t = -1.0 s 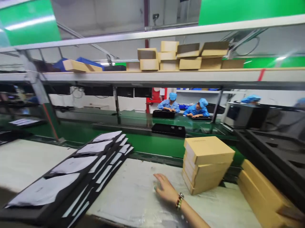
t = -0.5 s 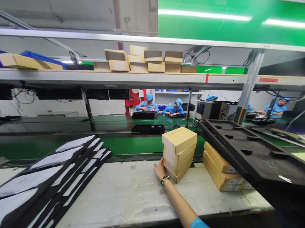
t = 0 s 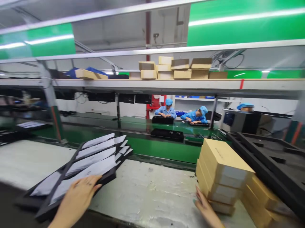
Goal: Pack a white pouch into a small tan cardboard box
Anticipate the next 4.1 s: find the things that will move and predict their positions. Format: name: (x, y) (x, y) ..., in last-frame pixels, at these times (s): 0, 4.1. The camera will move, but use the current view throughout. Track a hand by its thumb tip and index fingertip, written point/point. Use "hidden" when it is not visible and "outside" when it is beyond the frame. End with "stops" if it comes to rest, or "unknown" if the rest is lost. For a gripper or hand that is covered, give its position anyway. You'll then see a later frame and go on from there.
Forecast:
stack of tan cardboard boxes: (222, 179) (205, 163)
small tan cardboard box: (225, 161) (149, 181)
black tray of white pouches: (83, 168) (156, 157)
left hand: (100, 182)/(102, 178) (140, 202)/(134, 192)
right hand: (193, 200)/(193, 186) (165, 203)/(156, 192)

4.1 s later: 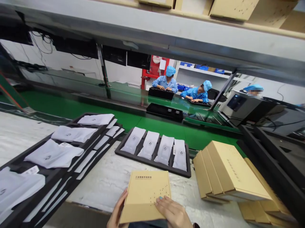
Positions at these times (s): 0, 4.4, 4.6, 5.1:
small tan cardboard box: (147, 195) (137, 189) stops
white pouch: (180, 155) (202, 218) (199, 223) (195, 221)
left hand: (134, 208)/(127, 193) outside/(194, 214) (179, 223)/(190, 214) (187, 225)/(192, 211)
right hand: (165, 211)/(155, 203) (202, 227)/(207, 208) outside/(219, 215) (205, 222)/(202, 223)

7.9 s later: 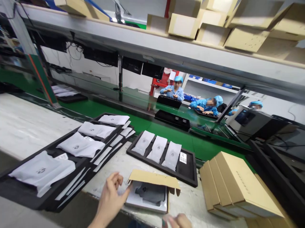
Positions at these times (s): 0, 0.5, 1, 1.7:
small tan cardboard box: (150, 192) (147, 196) (158, 187) (154, 198)
left hand: (130, 184)/(122, 173) (126, 204)/(134, 186) (138, 174)/(141, 175) (136, 191)/(141, 183)
right hand: (165, 205)/(168, 199) (169, 208)/(167, 190) unknown

